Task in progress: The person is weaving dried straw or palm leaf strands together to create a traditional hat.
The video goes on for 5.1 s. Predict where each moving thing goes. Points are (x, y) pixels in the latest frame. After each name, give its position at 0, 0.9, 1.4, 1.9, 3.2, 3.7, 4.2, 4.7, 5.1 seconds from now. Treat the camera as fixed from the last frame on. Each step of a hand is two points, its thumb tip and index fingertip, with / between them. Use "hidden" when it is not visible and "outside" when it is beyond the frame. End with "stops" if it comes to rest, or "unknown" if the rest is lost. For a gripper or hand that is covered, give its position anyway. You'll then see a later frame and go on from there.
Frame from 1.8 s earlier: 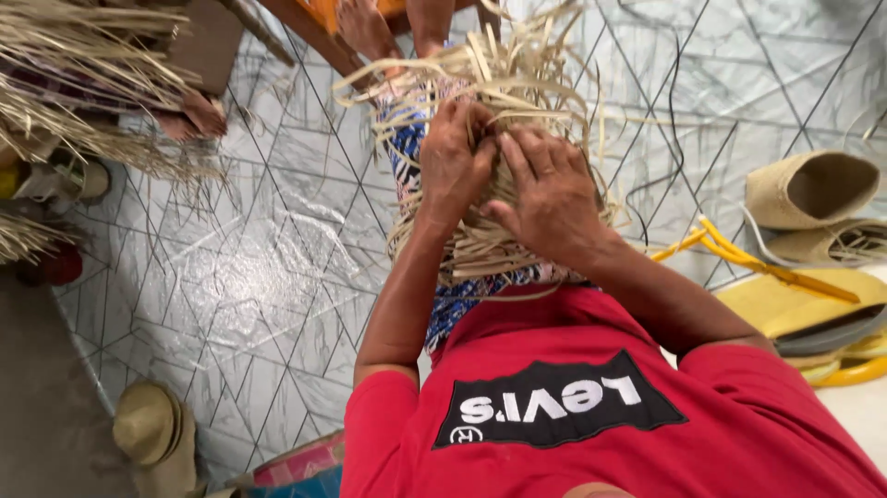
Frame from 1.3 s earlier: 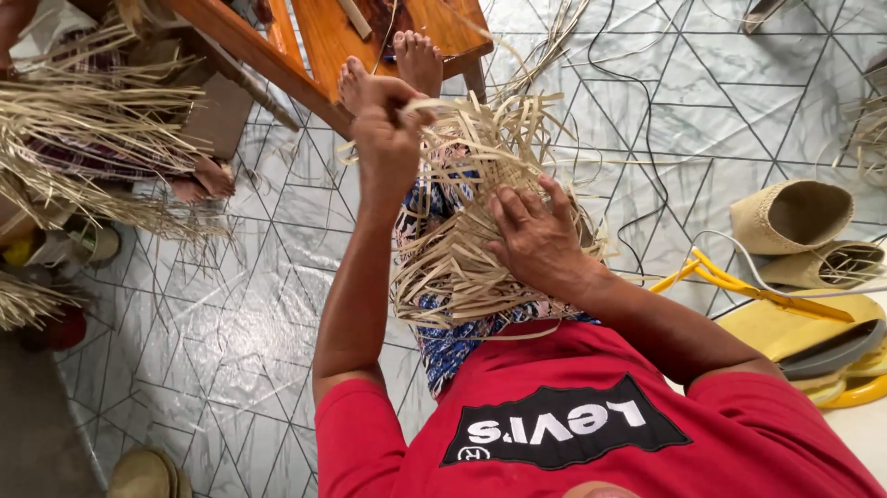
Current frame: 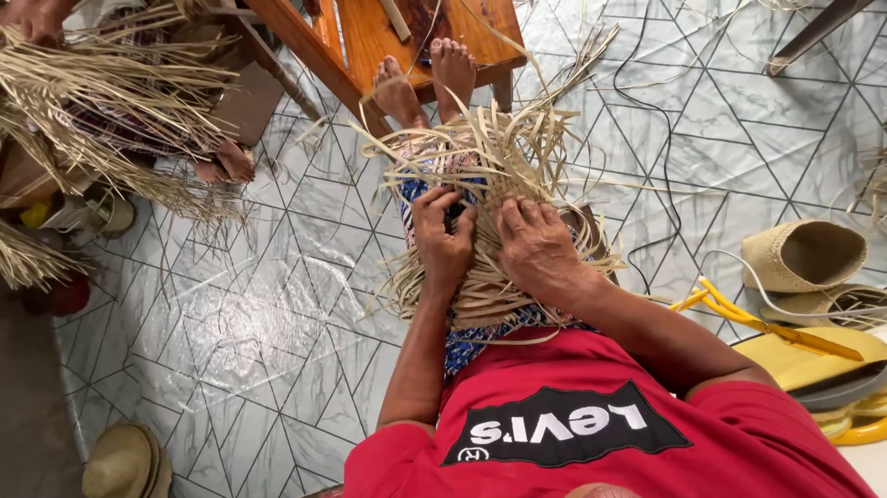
partly woven straw hat: (502, 228) (484, 228) (482, 221) (487, 218) (486, 221) (484, 218) (490, 214) (482, 214) (481, 215)
left hand: (475, 206)/(462, 192) (455, 204)/(439, 183) (199, 369)/(133, 406) (449, 195)/(427, 177) (440, 196)/(406, 166) (389, 172)/(388, 162) (448, 159)/(445, 160) stops
right hand: (494, 250)/(500, 207) (499, 242)/(502, 197) (491, 241)/(500, 187) (501, 242)/(499, 190) stops

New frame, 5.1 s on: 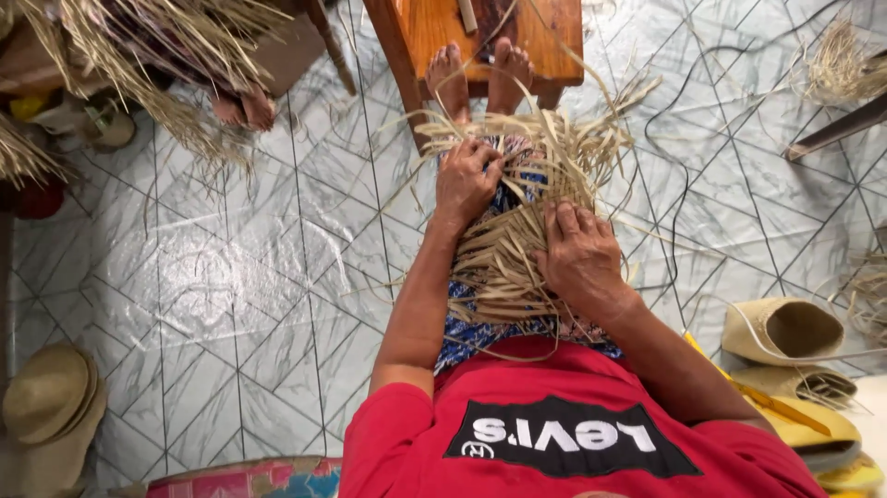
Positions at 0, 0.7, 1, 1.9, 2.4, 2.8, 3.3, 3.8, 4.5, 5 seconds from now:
right hand: (536, 248)/(551, 204) (536, 247)/(552, 200) (536, 245)/(550, 196) (536, 238)/(551, 195) (536, 245)/(554, 193) (532, 241)/(552, 200) (544, 204)/(540, 192) (540, 193)/(544, 192) (540, 205)/(540, 203) (539, 197)/(541, 192)

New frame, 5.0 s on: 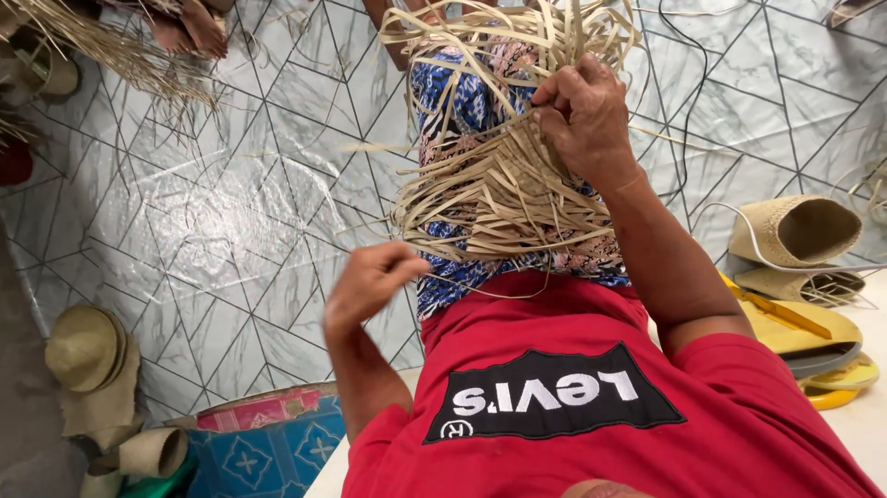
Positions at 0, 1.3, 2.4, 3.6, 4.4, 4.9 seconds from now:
left hand: (420, 261)/(415, 265) (524, 125)/(504, 136) (526, 122)/(506, 134) (529, 127)/(511, 137) (515, 128)/(514, 134) (511, 124)/(509, 128)
right hand: (539, 109)/(541, 103) (536, 114)/(543, 107) (540, 109)/(544, 101) (545, 110)/(551, 105) (552, 124)/(560, 119) (538, 135)/(559, 138)

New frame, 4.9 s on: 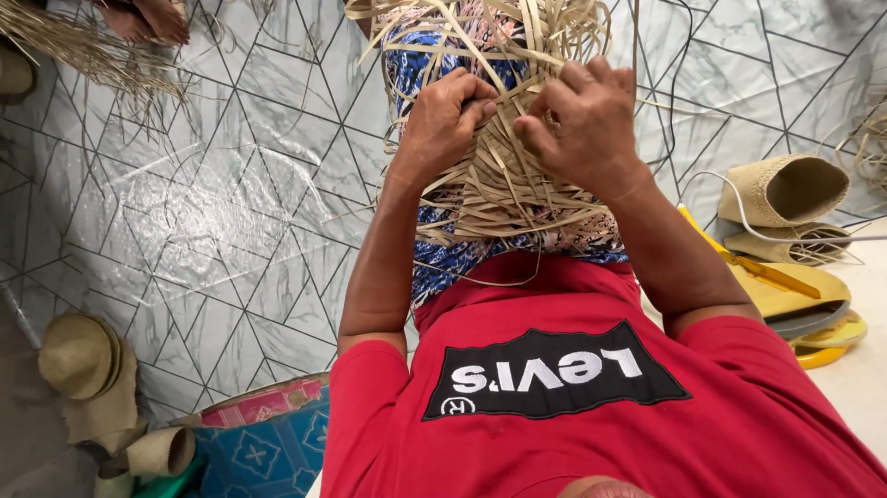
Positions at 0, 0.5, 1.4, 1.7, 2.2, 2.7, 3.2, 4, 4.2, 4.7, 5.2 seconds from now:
partly woven straw hat: (510, 141) (506, 143) (509, 137) (511, 132) (511, 135) (509, 134) (503, 128) (507, 132) (506, 135) (512, 133) (524, 127)
right hand: (519, 113)/(542, 115) (499, 116)/(515, 114) (522, 110)/(514, 90) (538, 99)/(531, 81) (525, 81)/(516, 86) (476, 77)/(484, 68) (501, 129)/(522, 128) (521, 115)/(533, 113) (524, 119)/(536, 110) (530, 120)/(546, 135) (538, 38)/(559, 22)

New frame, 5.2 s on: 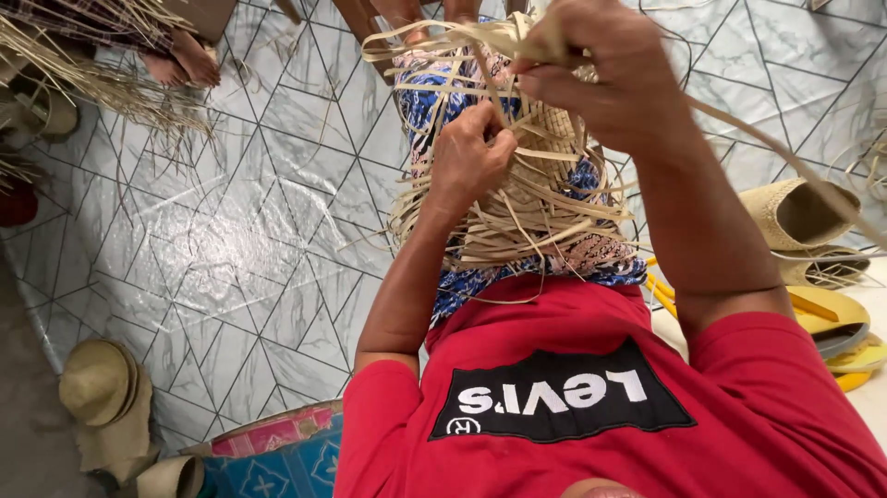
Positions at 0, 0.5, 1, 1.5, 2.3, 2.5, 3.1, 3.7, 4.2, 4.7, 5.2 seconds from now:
left hand: (500, 134)/(497, 141) (505, 135)/(504, 136) (507, 126)/(502, 127) (500, 127)/(501, 126) (509, 143)/(509, 126) (504, 137)/(508, 124) (508, 126)/(504, 114) (530, 126)/(506, 120) (519, 121)/(507, 126) (516, 115)/(503, 118) outside
right hand: (532, 82)/(549, 68) (512, 75)/(526, 83) (539, 170)/(533, 170) (537, 155)/(557, 155) (534, 118)/(541, 123) (537, 114)/(520, 93) (525, 134)/(530, 129) (508, 224)/(531, 210) (619, 205)/(702, 166) (510, 164)/(515, 147) (520, 173)/(515, 155)

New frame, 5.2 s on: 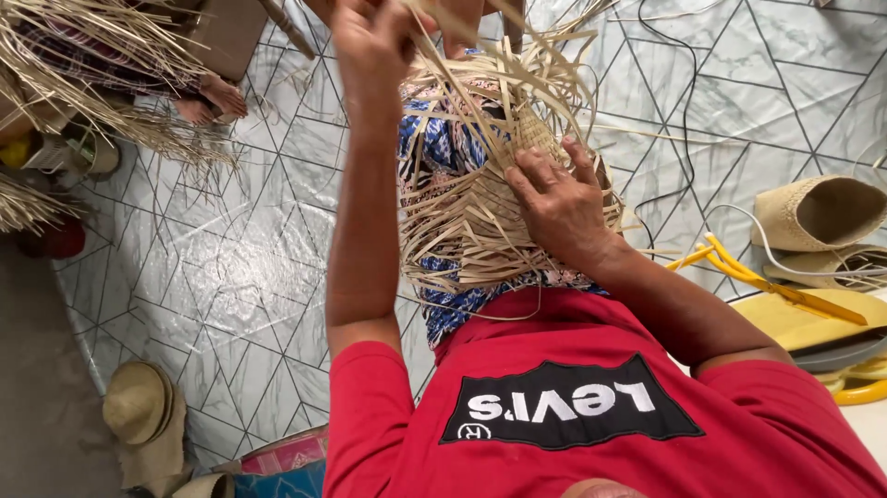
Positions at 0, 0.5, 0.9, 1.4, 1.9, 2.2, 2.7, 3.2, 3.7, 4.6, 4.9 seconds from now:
partly woven straw hat: (506, 180) (502, 182) (503, 178) (507, 180) (508, 186) (509, 188) (502, 185) (506, 187) (504, 184) (483, 182) (488, 179)
left hand: (391, 3)/outside (336, 58)/(292, 6) (436, 115)/(393, 88) (506, 154)/(486, 158) (508, 150)/(485, 161) (511, 159)/(485, 171) (468, 166)/(477, 164) (502, 167)/(495, 155) (513, 153)/(486, 156) (473, 126)/(458, 156) (468, 119)/(463, 131)
right hand: (516, 185)/(510, 168) (518, 185)/(511, 168) (525, 184)/(515, 164) (512, 178)/(514, 155) (514, 155)/(518, 142) (521, 154)/(516, 147) (521, 156)/(510, 150) (511, 132)/(504, 118) (498, 197)/(504, 154) (498, 178)/(490, 152) (491, 186)/(487, 162)

